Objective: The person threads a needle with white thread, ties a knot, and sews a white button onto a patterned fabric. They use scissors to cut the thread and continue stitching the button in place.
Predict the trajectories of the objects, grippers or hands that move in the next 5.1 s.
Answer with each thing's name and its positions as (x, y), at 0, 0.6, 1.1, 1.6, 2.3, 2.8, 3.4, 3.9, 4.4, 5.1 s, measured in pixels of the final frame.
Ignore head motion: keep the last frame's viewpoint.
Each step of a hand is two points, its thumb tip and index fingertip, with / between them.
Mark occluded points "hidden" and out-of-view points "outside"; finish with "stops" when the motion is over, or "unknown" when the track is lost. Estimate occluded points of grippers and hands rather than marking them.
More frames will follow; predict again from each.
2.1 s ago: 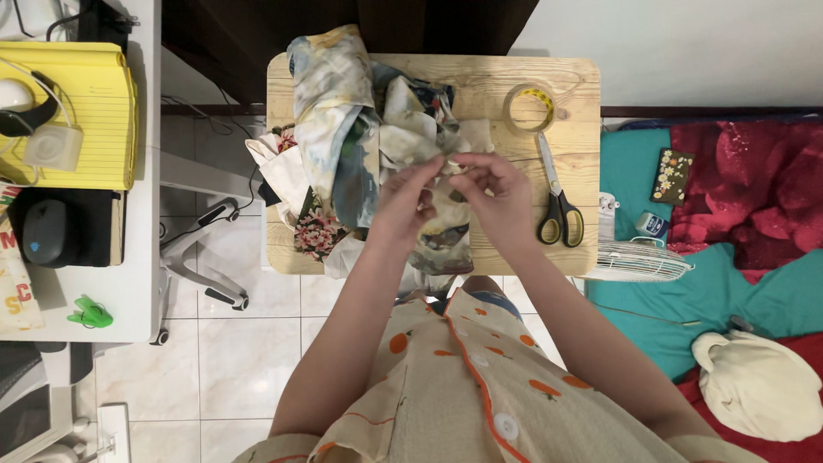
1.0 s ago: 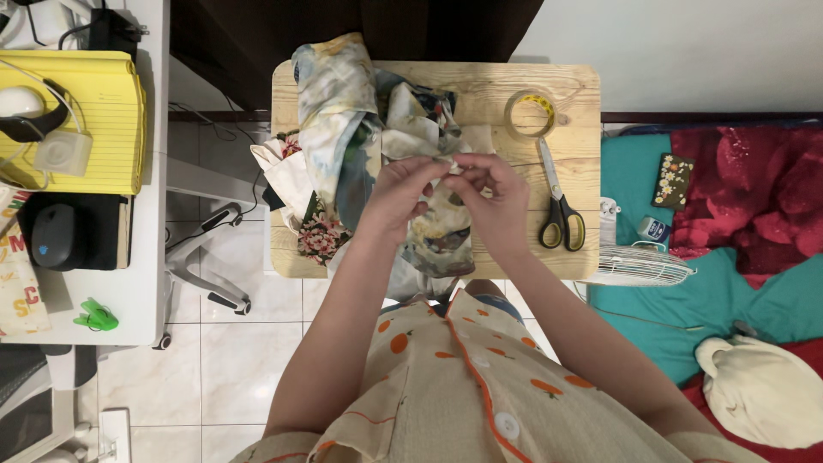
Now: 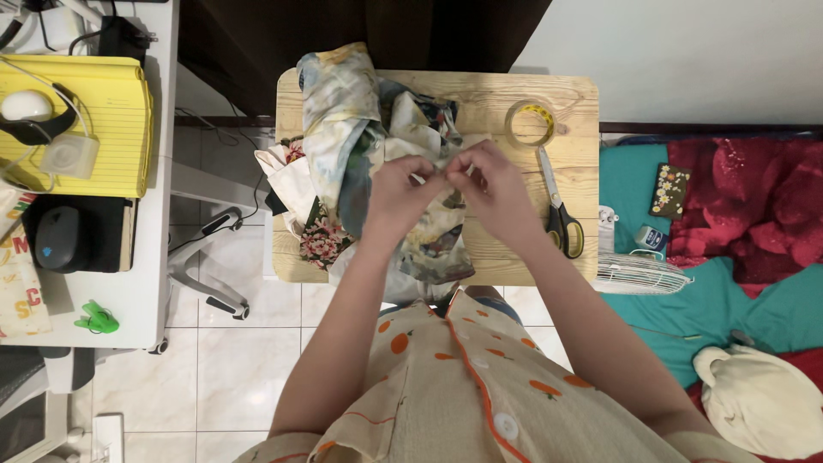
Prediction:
small white button: (441, 172) (445, 171) (446, 169) (447, 166) (451, 173) (440, 176) (430, 164) (441, 162) (428, 166) (415, 165)
needle with white thread: (449, 170) (450, 170) (455, 166) (454, 169) (461, 164) (508, 127) (546, 156) (457, 156) (525, 125) (620, 136)
left hand: (444, 182)/(434, 180) (443, 173)/(445, 178) (441, 174)/(439, 174) (442, 166)/(445, 171) (443, 174)/(445, 178) (435, 176)/(433, 179) (426, 163)/(426, 169) (438, 163)/(439, 167) (424, 168)/(425, 171) (411, 165)/(412, 170)
right hand: (454, 178)/(454, 173) (453, 178)/(454, 169) (459, 172)/(462, 165) (456, 181)/(456, 176) (465, 175)/(468, 164) (511, 128)/(507, 129) (551, 141)/(551, 143) (460, 163)/(463, 161) (518, 138)/(529, 129) (647, 121)/(643, 125)

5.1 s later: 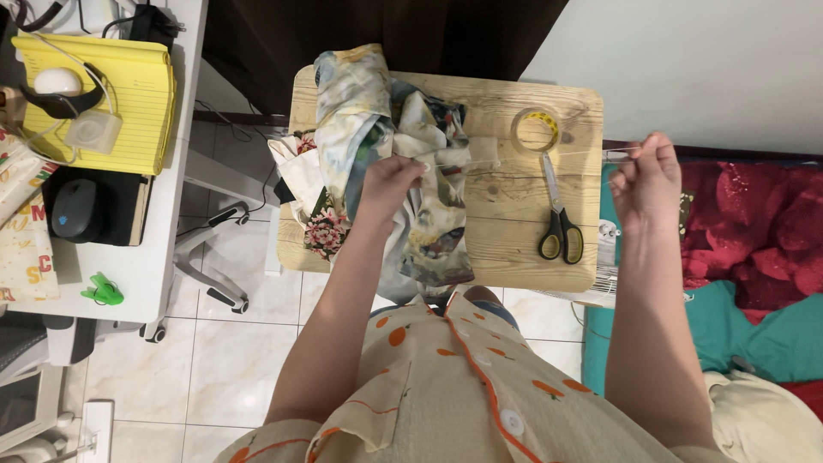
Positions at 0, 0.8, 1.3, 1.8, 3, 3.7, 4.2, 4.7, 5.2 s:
small white button: (426, 167) (454, 173) (455, 173) (457, 175) hidden hidden hidden hidden hidden
needle with white thread: (626, 150) (465, 167) (462, 172) (462, 172) (455, 180) (451, 177) (451, 179) (451, 163) (444, 175)
left hand: (423, 166)/(423, 172) (448, 174)/(449, 176) (449, 174)/(451, 178) (451, 177)/(446, 178) (449, 188)/(448, 159) (446, 187)/(444, 156) (442, 185)/(449, 156) (426, 194)/(455, 164) (431, 176)/(441, 141)
right hand: (653, 137)/(649, 141) (477, 167)/(472, 162) (467, 179)/(467, 171) (467, 182)/(467, 174) (455, 195)/(465, 178) (456, 186)/(464, 165) (458, 181)/(474, 168) (458, 211)/(448, 154) (459, 204)/(467, 189)

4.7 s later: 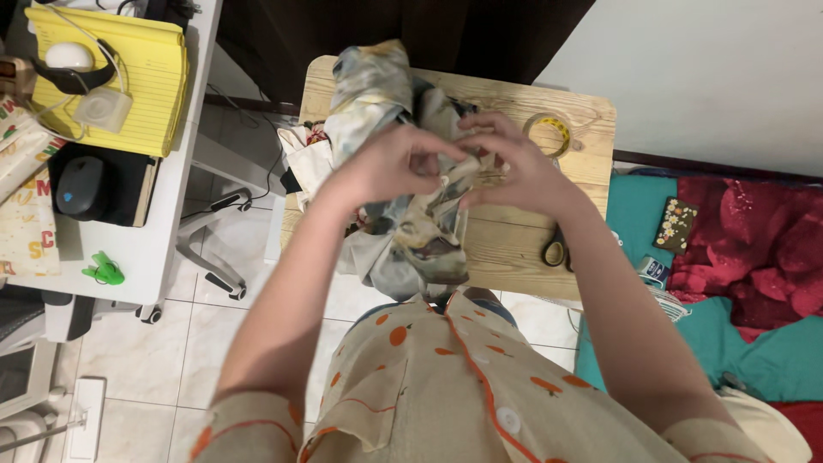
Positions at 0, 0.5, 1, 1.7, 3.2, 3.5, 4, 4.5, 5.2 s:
needle with white thread: (460, 159) (453, 171) (458, 181) (457, 178) (455, 159) (485, 135) (641, 82) (522, 131) (472, 138)
left hand: (434, 189)/(464, 161) (440, 172)/(452, 137) (445, 181)/(448, 141) (445, 176)/(448, 136) (448, 177)/(448, 136) (445, 180)/(437, 137) (435, 179)/(428, 134) (454, 183)/(451, 143) (445, 192)/(452, 149)
right hand: (464, 208)/(458, 151) (465, 202)/(475, 188) (455, 204)/(469, 186) (458, 197)/(468, 186) (461, 164)/(454, 164) (497, 122)/(493, 129) (658, 77)/(650, 83) (524, 138)/(519, 139) (475, 151)/(475, 153)

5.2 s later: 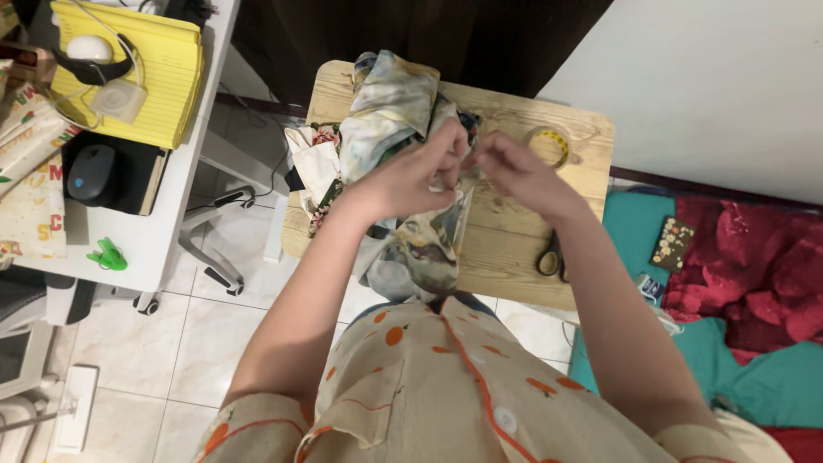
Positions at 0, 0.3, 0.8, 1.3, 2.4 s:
needle with white thread: (477, 147) (461, 145) (506, 129) (519, 127) (497, 124)
left hand: (448, 197)/(456, 156) (439, 199)/(448, 155) (436, 208)/(428, 167) (446, 203)/(443, 158) (451, 203)/(443, 156)
right hand: (479, 159)/(479, 162) (461, 167)/(459, 169) (517, 125)/(515, 126) (520, 133)/(521, 132) (506, 116)/(506, 115)

